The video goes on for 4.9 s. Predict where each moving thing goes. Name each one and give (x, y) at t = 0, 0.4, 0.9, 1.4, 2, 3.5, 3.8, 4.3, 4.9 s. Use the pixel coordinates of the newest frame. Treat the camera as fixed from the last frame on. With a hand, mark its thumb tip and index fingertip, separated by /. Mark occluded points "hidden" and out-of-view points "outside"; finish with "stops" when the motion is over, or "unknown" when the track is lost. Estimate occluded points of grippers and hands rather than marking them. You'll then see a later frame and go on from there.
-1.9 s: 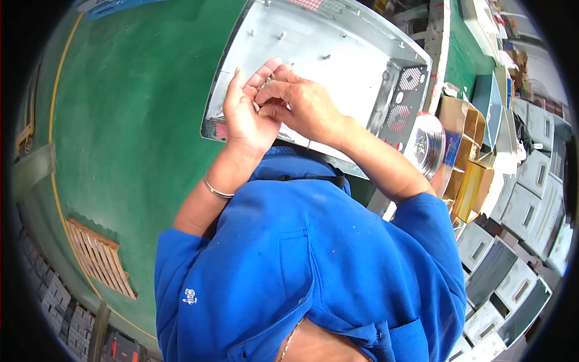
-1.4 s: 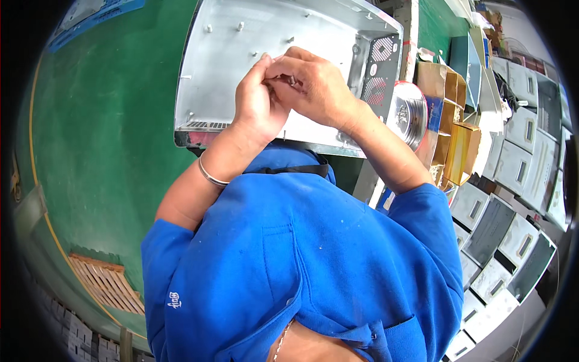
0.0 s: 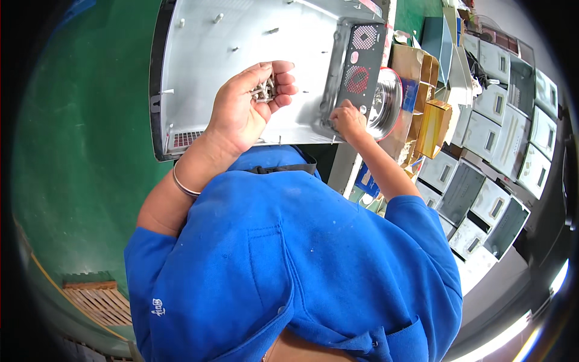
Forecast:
right hand: (335, 119)/(333, 119) (336, 120)/(333, 120) (338, 120)/(333, 121) (338, 122)/(337, 118) (336, 120)/(335, 118) (278, 86)/(273, 69) (282, 73)/(280, 67) (338, 94)/(333, 92) (329, 120)/(327, 112)

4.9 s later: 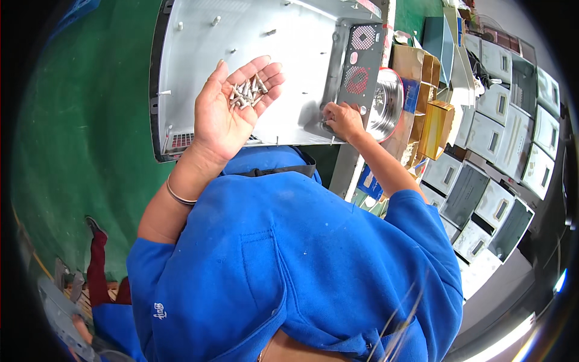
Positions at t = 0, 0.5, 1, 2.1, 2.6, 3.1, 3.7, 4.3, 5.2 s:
handful of small white caps: (250, 92) (248, 91) hidden (247, 89) (251, 89) (262, 94) (282, 111) (328, 127) (331, 124)
small white cap: hidden hidden hidden hidden hidden hidden (296, 102) (376, 121) (351, 108)
right hand: (330, 122)/(328, 114) (329, 123)/(330, 116) (329, 123)/(331, 117) (327, 126)/(328, 118) (323, 124)/(330, 122) (315, 89)/(317, 84) (302, 111)/(304, 105) (383, 122)/(381, 120) (357, 109)/(354, 106)

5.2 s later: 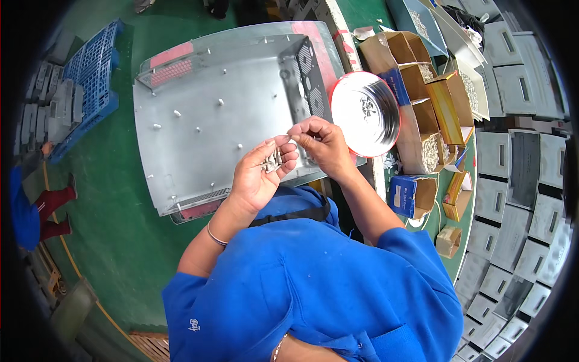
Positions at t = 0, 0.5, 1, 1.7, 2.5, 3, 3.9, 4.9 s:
handful of small white caps: (272, 160) (248, 150) (246, 149) (245, 148) (245, 148) (245, 150) (241, 150) (244, 140)
small white cap: (289, 137) (299, 78) (312, 68) (313, 67) (314, 67) (314, 66) (314, 65) hidden
left hand: (268, 142)/(285, 139) (246, 134)/(263, 128) unknown
right hand: (295, 134)/(293, 133) (297, 81)/(296, 84) (313, 66)/(306, 67) (314, 66)/(310, 66) (312, 66)/(312, 67) (314, 64)/(311, 63) (314, 65)/(314, 65) (257, 119)/(260, 122)

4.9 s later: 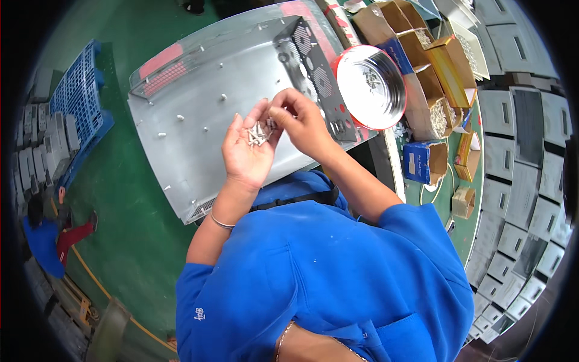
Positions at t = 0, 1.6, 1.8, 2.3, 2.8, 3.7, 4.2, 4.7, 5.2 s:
handful of small white caps: (260, 133) (268, 143) (268, 143) (272, 142) (272, 143) (274, 147) (269, 146) stops
small white cap: (270, 120) (338, 106) (338, 106) hidden hidden (342, 107) stops
small white cap: hidden hidden hidden hidden (300, 129) (358, 128) (330, 134) (329, 134) hidden
left hand: (237, 114)/(266, 101) (251, 125)/(275, 116) (251, 125)/(275, 116) (254, 122)/(281, 114) (254, 123)/(282, 114) (259, 128)/(284, 119) unknown
right hand: (271, 110)/(274, 112) (332, 104)/(329, 103) (334, 104)/(331, 103) (317, 115)/(312, 115) (307, 128)/(306, 129) (363, 130)/(360, 128) (343, 138)/(336, 137) (342, 143)/(337, 143) (335, 150)/(338, 147)

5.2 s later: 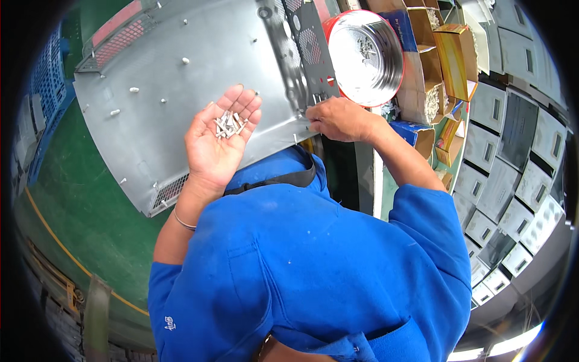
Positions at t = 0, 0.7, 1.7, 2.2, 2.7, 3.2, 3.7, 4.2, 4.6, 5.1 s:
handful of small white caps: (233, 124) (239, 123) (247, 143) (240, 140) (230, 142) hidden hidden hidden hidden hidden
right hand: (314, 128)/(318, 123) (264, 113)/(254, 107) (263, 121)/(261, 117) (373, 56)/(373, 54) (376, 57)/(377, 55) (438, 117)/(438, 115) (384, 113)/(382, 109) (375, 106)/(376, 105) (381, 106)/(382, 104) (374, 97)/(377, 97)

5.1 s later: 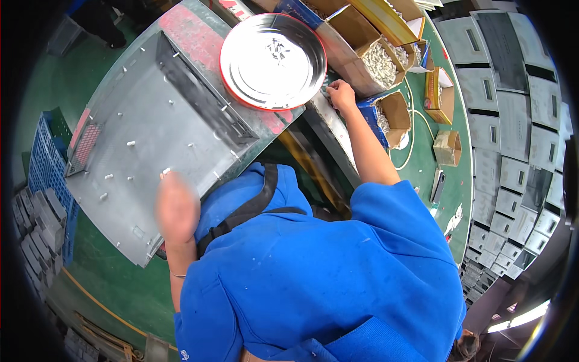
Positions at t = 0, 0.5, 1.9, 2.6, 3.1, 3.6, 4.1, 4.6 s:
left hand: (161, 177)/(170, 177) (159, 178)/(167, 178) (145, 189)/(153, 189) unknown
right hand: (325, 90)/(330, 88) (331, 88)/(334, 84) (213, 142)/(214, 140) (244, 145)/(244, 144) (247, 147)/(246, 148) (245, 139)/(240, 141) (248, 128)/(249, 130) (255, 125)/(254, 126)

